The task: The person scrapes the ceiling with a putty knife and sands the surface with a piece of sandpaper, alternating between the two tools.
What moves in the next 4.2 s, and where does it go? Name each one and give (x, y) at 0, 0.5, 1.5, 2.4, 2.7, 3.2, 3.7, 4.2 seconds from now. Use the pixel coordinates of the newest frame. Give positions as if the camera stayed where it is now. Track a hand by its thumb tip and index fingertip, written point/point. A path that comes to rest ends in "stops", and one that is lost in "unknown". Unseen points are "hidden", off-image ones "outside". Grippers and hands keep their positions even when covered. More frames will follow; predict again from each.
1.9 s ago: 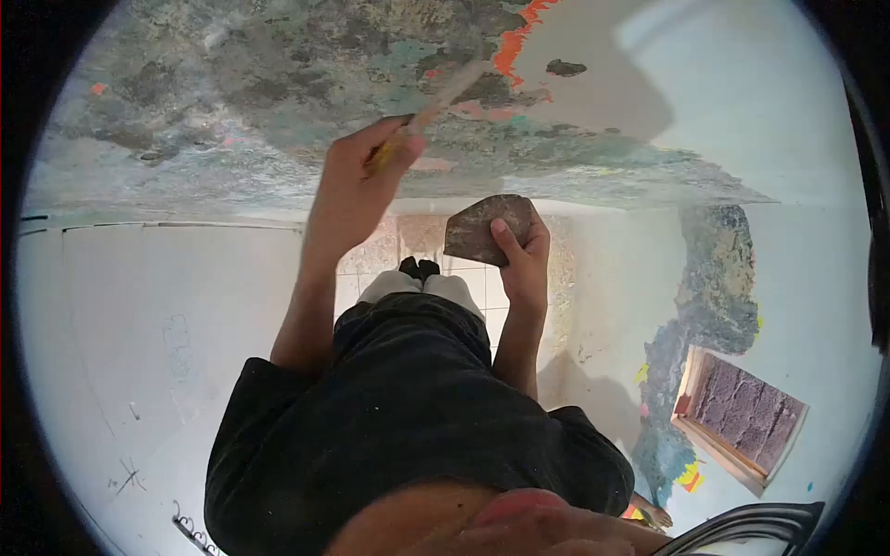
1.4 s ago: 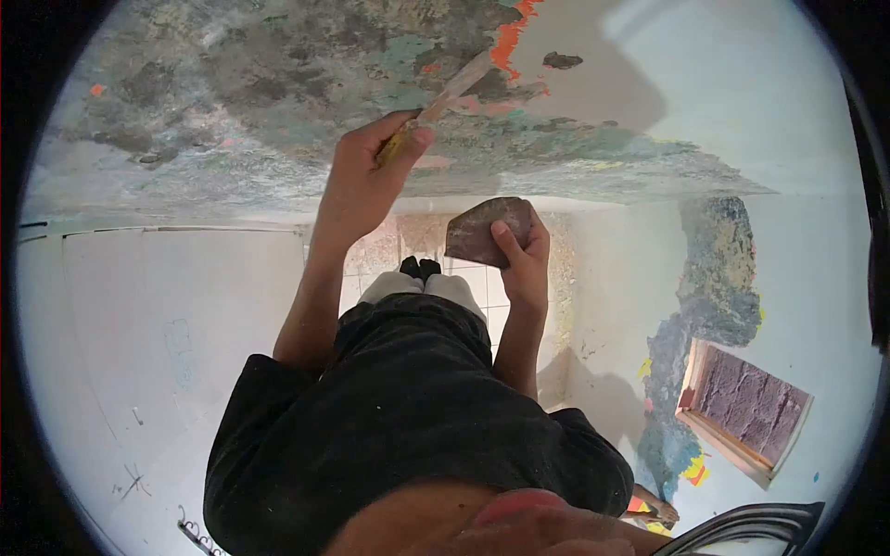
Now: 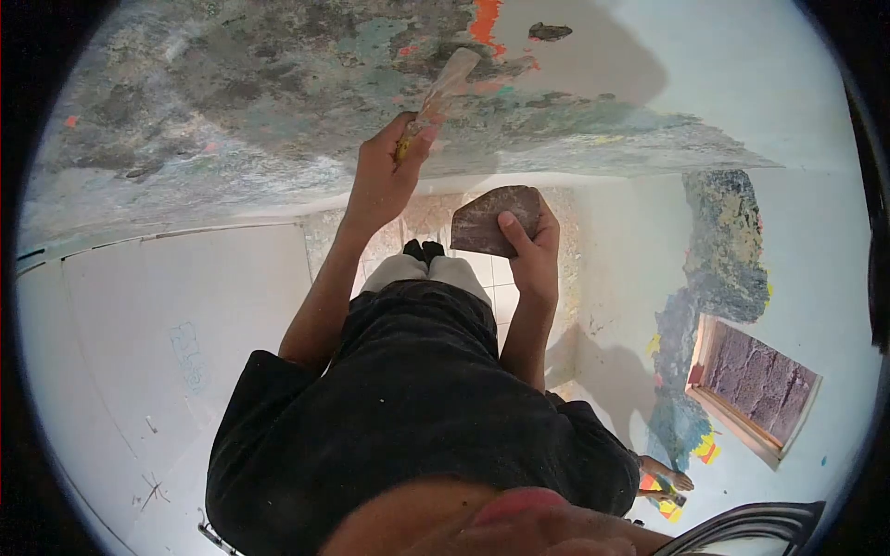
putty knife with yellow handle: (434, 103) (439, 104) (430, 106) (444, 105) (441, 102) (452, 106) (449, 108) (441, 106)
piece of brown sandpaper: (494, 221) (493, 222) (483, 236) (476, 226) (476, 229) (491, 229) (481, 232) (491, 240)
left hand: (435, 134)/(436, 126) (439, 131)/(439, 124) (440, 135)/(425, 134) (443, 124)/(431, 128) (449, 123)/(430, 133) (457, 128)/(443, 131) (447, 135)/(430, 143) (440, 129)/(432, 131)
right hand: (503, 211)/(506, 195) (504, 211)/(506, 196) (490, 230)/(494, 208) (482, 224)/(485, 203) (483, 217)/(486, 197) (497, 219)/(501, 201) (487, 226)/(489, 204) (496, 230)/(499, 210)

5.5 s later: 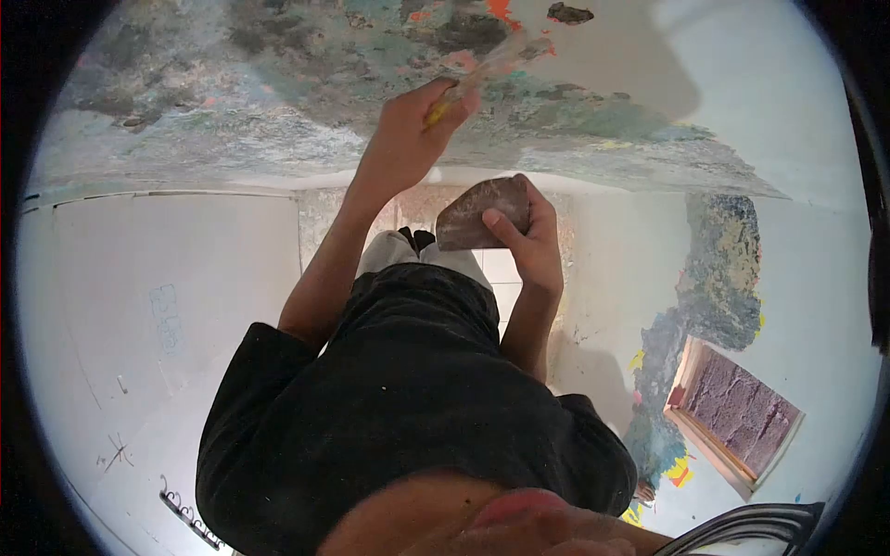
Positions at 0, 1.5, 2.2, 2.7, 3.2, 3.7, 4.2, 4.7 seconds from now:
putty knife with yellow handle: (473, 83) (488, 80) (493, 82) (505, 81) (505, 85) (502, 85) (509, 108) (481, 157)
piece of brown sandpaper: (481, 214) (496, 219) (509, 218) (498, 223) (486, 229) (488, 240) (496, 257) (487, 247)
left hand: (470, 100)/(462, 96) (482, 104)/(490, 108) (489, 106)/(502, 109) (504, 104)/(516, 107) (507, 108)/(519, 110) (504, 106)/(513, 111) (512, 134)/(523, 132) (492, 188)/(498, 152)
right hand: (489, 210)/(494, 190) (499, 217)/(503, 198) (513, 216)/(517, 200) (500, 220)/(505, 205) (486, 230)/(492, 214) (483, 230)/(499, 212) (498, 201)/(509, 198) (481, 192)/(488, 182)

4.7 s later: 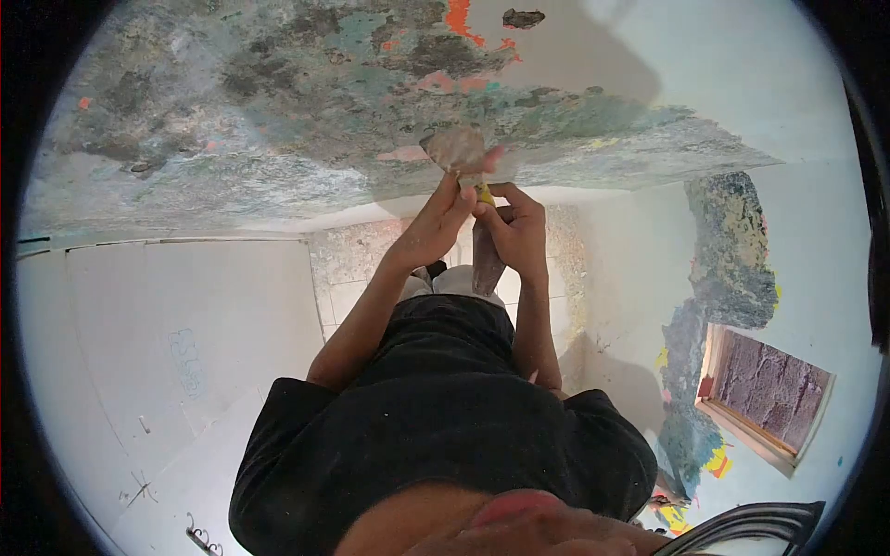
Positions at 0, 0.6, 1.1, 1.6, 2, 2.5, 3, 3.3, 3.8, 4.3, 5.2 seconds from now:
putty knife with yellow handle: (469, 170) (511, 188) (600, 174) (682, 72) (634, 26) (638, 28) (602, 20) (558, 24) (599, 59) (574, 101) (643, 72)
piece of brown sandpaper: (487, 256) (450, 227) (418, 229) (398, 238) (390, 237) (393, 236) (390, 235) (393, 238) (386, 240) (385, 246) (380, 244)
left hand: (481, 196)/(483, 161) (458, 240)/(444, 229) (425, 240)/(416, 235) (405, 250)/(398, 245) (398, 248)/(392, 242) (399, 245)/(392, 232) (398, 249)/(392, 232) (398, 254)/(392, 232) (394, 254)/(388, 243) (396, 259)/(387, 248) (390, 257)/(378, 248)
right hand: (474, 203)/(480, 194) (529, 187)/(541, 167) (641, 138)/(625, 138) (822, 215)/(767, 148) (787, 109)/(717, 69) (791, 118)/(721, 78) (738, 58)/(664, 27) (696, 59)/(618, 38) (722, 117)/(651, 84) (687, 114)/(652, 116) (729, 152)/(703, 146)

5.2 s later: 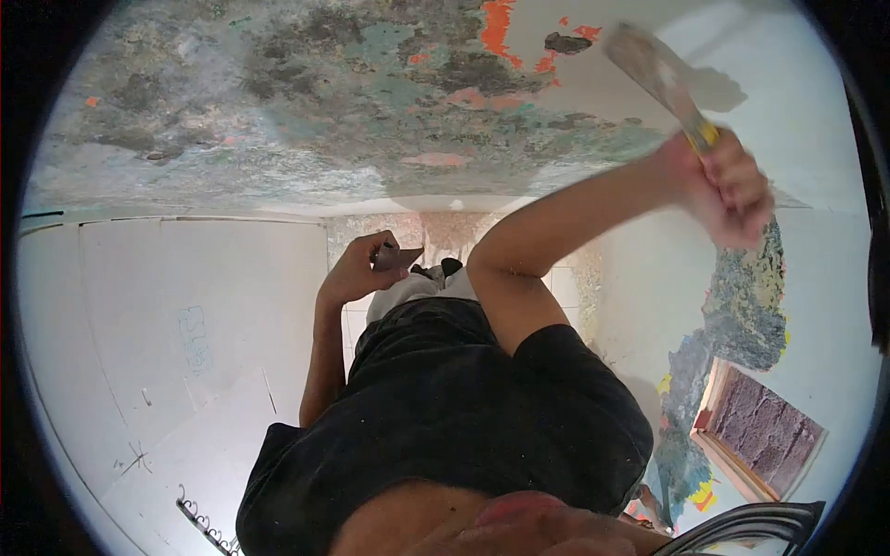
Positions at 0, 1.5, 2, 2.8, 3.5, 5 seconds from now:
putty knife with yellow handle: (688, 117) (690, 132) (660, 92) (658, 99) (633, 67) (651, 74)
piece of brown sandpaper: (395, 257) (387, 255) (397, 255) (387, 259) (380, 246) (379, 252)
left hand: (404, 272)/(393, 261) (396, 270)/(381, 257) (405, 271)/(392, 258) (394, 273)/(380, 258) (392, 263)/(376, 247) (390, 271)/(373, 256)
right hand: (763, 218)/(738, 210) (750, 211)/(724, 194) (751, 188)/(728, 175) (754, 216)/(724, 197) (734, 162)/(731, 156) (750, 170)/(735, 161)

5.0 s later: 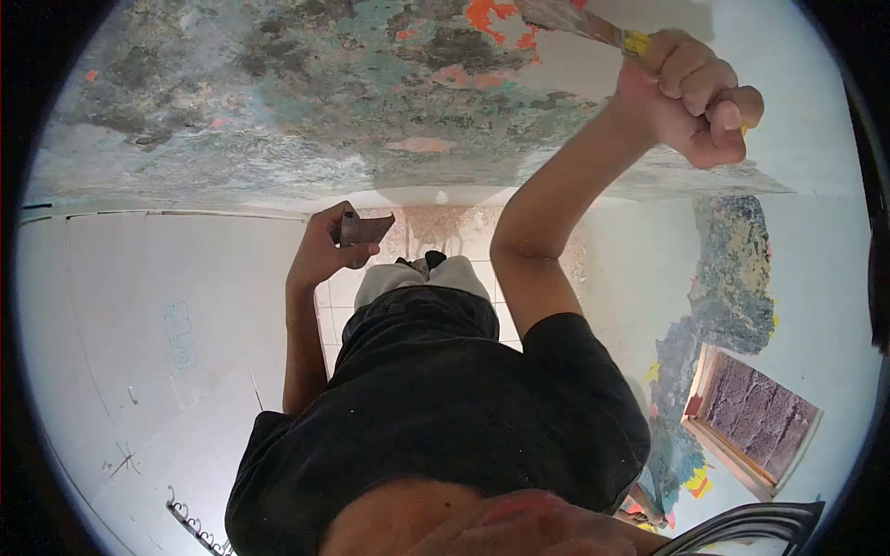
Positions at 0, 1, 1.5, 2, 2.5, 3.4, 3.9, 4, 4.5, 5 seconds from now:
putty knife with yellow handle: (626, 39) (650, 59) (638, 59) (635, 46) (660, 63) (609, 39) (596, 33) (639, 59) (626, 52) (612, 43)
piece of brown sandpaper: (364, 229) (345, 240) (345, 242) (337, 244) (345, 240) (343, 243) (338, 238) (338, 237) (345, 232) (345, 234)
left hand: (375, 248)/(358, 233) (357, 259)/(337, 245) (357, 260)/(336, 249) (349, 260)/(329, 250) (355, 257)/(334, 245) (353, 255)/(332, 245) (352, 254)/(330, 243) (350, 253)/(329, 243) (356, 249)/(335, 238) (357, 250)/(336, 240)
right hand: (726, 120)/(711, 116) (739, 178)/(728, 170) (714, 152)/(700, 141) (717, 156)/(700, 139) (750, 168)/(733, 153) (724, 145)/(702, 128) (714, 139)/(695, 125) (731, 165)/(717, 153) (721, 156)/(707, 145) (717, 166)/(698, 143)

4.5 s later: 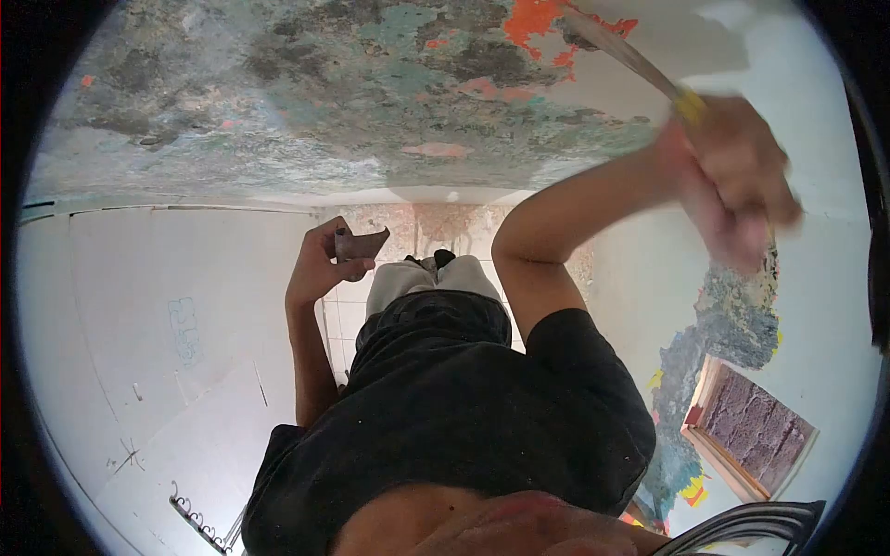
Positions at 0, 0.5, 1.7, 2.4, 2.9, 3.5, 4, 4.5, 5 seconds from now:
putty knife with yellow handle: (680, 99) (666, 85) (691, 108) (671, 97) (643, 90) (545, 167) (479, 248) (518, 227) (563, 138)
piece of brown sandpaper: (360, 245) (360, 246) (358, 245) (364, 248) (364, 250) (367, 238) (412, 222) (412, 164) (377, 224)
left hand: (372, 262)/(350, 250) (373, 263)/(351, 251) (370, 262)/(349, 249) (376, 267)/(357, 253) (374, 268)/(354, 254) (382, 253)/(373, 234) (429, 198)/(423, 187) (450, 166)/(441, 126) (386, 227)/(374, 222)
right hand: (759, 224)/(747, 209) (755, 235)/(738, 202) (761, 216)/(742, 197) (755, 246)/(750, 223) (704, 219)/(720, 195) (553, 177)/(549, 182) (532, 308)/(505, 275) (522, 238)/(508, 194) (586, 145)/(550, 133)

